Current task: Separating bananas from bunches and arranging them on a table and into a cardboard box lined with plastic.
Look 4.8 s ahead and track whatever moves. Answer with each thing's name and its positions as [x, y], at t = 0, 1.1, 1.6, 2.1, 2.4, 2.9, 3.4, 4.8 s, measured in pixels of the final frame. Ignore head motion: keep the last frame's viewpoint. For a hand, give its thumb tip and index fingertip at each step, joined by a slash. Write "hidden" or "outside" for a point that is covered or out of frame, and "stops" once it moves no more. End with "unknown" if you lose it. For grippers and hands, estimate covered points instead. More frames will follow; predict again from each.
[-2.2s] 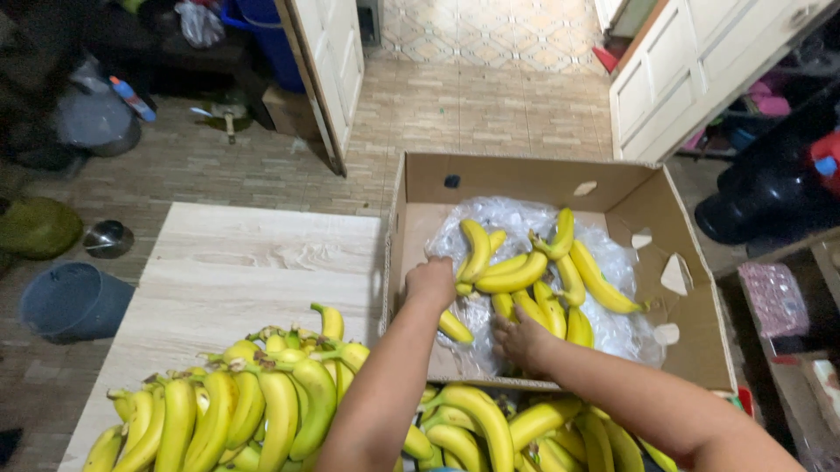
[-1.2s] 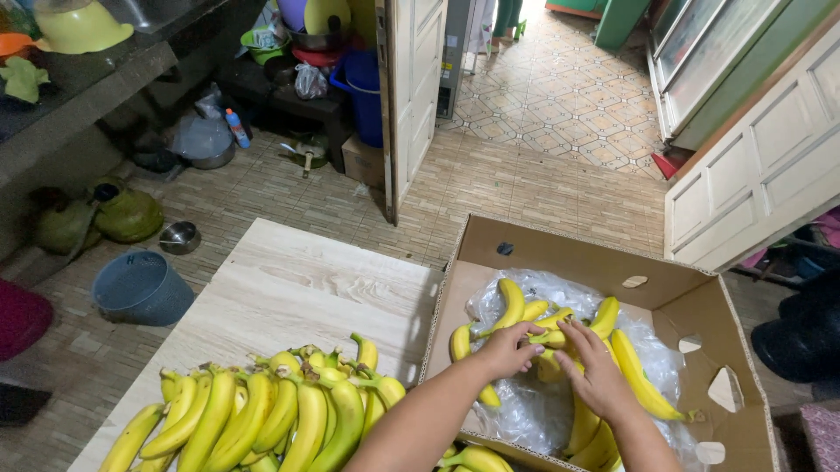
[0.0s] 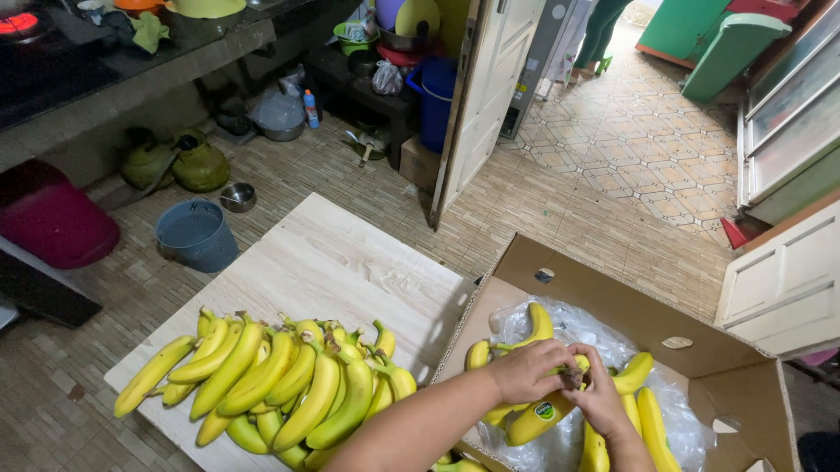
yellow banana with sticker: [538, 418] [572, 426] [570, 426] [564, 414] [548, 411] [558, 427] [558, 419] [588, 457]
curved yellow banana: [567, 366] [556, 371] [557, 372] [558, 385] [558, 374] [538, 357] [532, 354] [530, 373]
left hand: [560, 382]/[574, 367] [523, 381]/[527, 359] outside [486, 443]/[484, 430] [542, 400]/[544, 330] [547, 381]/[543, 343] [541, 371]/[541, 341] [507, 335]/[497, 333]
right hand: [565, 391]/[566, 356] [576, 384]/[584, 363] [576, 394]/[584, 372] [576, 389]/[582, 360] [562, 385]/[579, 352] [544, 367]/[556, 353] [547, 363]/[541, 346] [669, 400]/[687, 395]

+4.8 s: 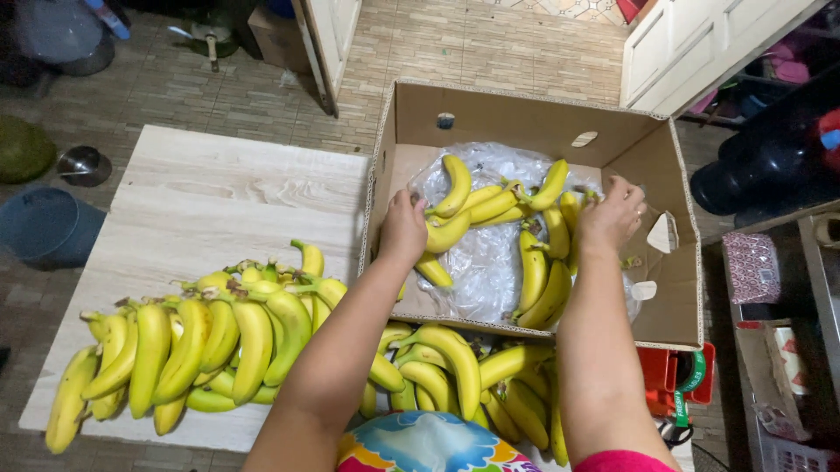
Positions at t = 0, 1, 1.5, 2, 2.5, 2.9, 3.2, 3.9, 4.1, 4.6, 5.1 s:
yellow banana with sticker: [532, 275] [526, 233] [523, 214] [562, 224] stops
curved yellow banana: [446, 235] [402, 215] [394, 218] stops
bunch of yellow bananas: [551, 299] [551, 299] [494, 259] [461, 253] [457, 254] [449, 265] [453, 281] [465, 300] [467, 304] [461, 291] [463, 269]
yellow banana: hidden hidden hidden hidden hidden hidden [502, 289] [563, 299] [575, 300] [560, 282] [552, 258]
left hand: [425, 202]/[415, 204] [442, 239]/[447, 225] [482, 269]/[466, 218] [456, 216]/[449, 220] [470, 219]/[454, 211] [475, 256]/[469, 231] [486, 273]/[481, 249] [496, 290]/[495, 276] [496, 297]/[498, 282] [489, 268]/[473, 258] [482, 241]/[480, 234]
right hand: [587, 199]/[601, 188] [519, 233]/[542, 225] [525, 192]/[538, 195] [458, 234]/[478, 209] [473, 217]/[469, 214] [467, 233]/[469, 226] [480, 249]/[482, 244] [496, 273]/[501, 269] [499, 276]/[506, 274] [525, 258]/[526, 248] [482, 263]/[476, 243]

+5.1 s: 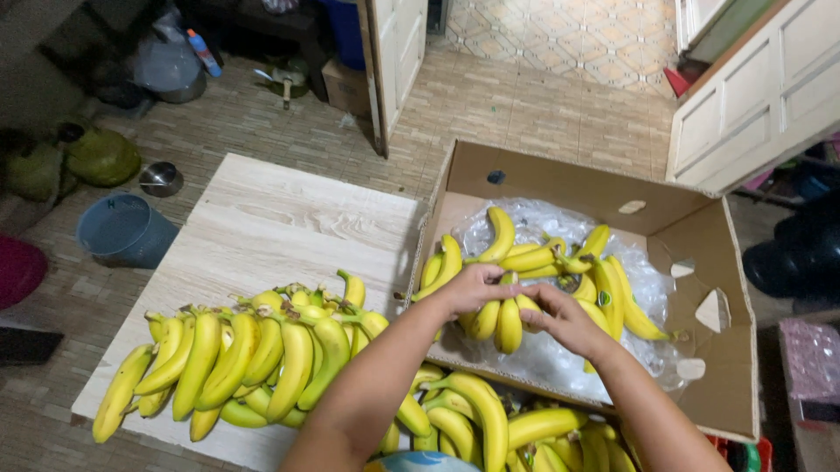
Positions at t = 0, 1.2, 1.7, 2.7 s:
bunch of yellow bananas: [499, 319] [488, 335] [468, 338] [493, 319]
yellow banana: [528, 309] [537, 319] [595, 342] [543, 364]
left hand: [521, 293]/[518, 286] [520, 301]/[517, 313] [503, 310]/[503, 316] [519, 276]/[515, 286]
right hand: [519, 315]/[514, 294] [521, 324]/[526, 317] [570, 326]/[565, 325] [513, 287]/[511, 278]

